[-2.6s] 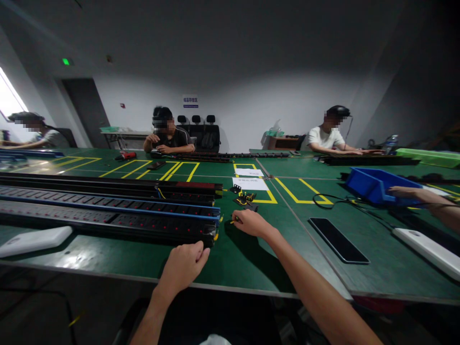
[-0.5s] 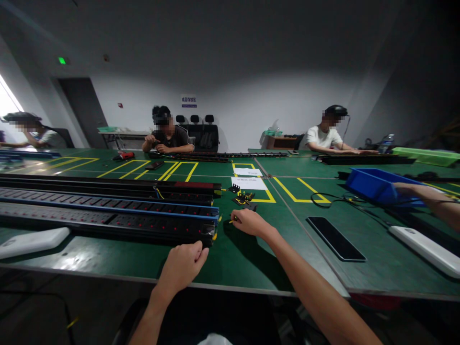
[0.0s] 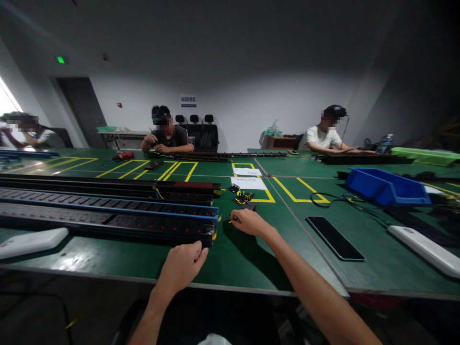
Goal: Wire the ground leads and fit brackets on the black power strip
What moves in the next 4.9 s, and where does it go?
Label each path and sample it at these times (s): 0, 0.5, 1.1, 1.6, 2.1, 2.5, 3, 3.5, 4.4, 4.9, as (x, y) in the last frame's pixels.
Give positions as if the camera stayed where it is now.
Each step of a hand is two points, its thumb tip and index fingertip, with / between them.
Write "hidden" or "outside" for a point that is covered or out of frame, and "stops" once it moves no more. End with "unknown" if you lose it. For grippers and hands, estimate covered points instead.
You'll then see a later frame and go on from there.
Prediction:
short yellow-green ground lead: (231, 221) (231, 221) (230, 218) (236, 200) (236, 204) (235, 205) (236, 209) (236, 207) (233, 213) (236, 210)
right hand: (235, 222)/(232, 221) (235, 221)/(232, 221) (234, 218)/(233, 220) (238, 202)/(238, 204) (237, 204)/(241, 207) (235, 206)/(237, 209) (236, 205)/(235, 206) (234, 211)/(239, 213) (234, 210)/(234, 210) (231, 215)/(239, 214)

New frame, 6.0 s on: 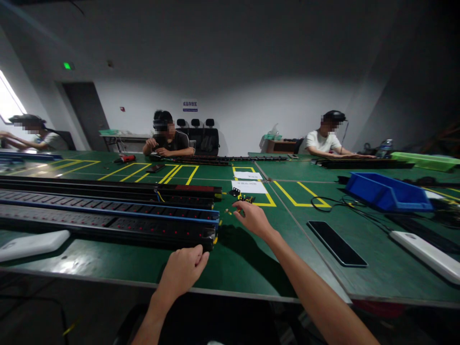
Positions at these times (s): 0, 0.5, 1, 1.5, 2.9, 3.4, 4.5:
short yellow-green ground lead: (229, 212) (242, 229) (237, 225) (232, 212) (232, 212) (236, 215) (236, 203)

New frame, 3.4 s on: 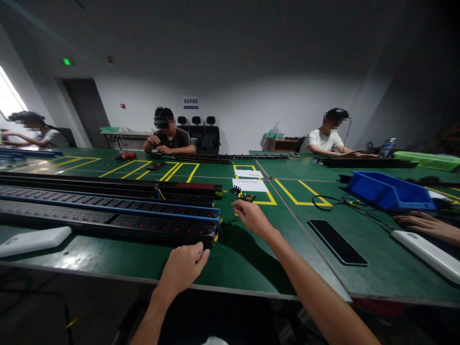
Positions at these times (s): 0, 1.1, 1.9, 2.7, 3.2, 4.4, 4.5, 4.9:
short yellow-green ground lead: (236, 213) (237, 201) (241, 228) stops
right hand: (236, 210)/(231, 206) (239, 206)/(235, 202) (236, 214)/(234, 215) stops

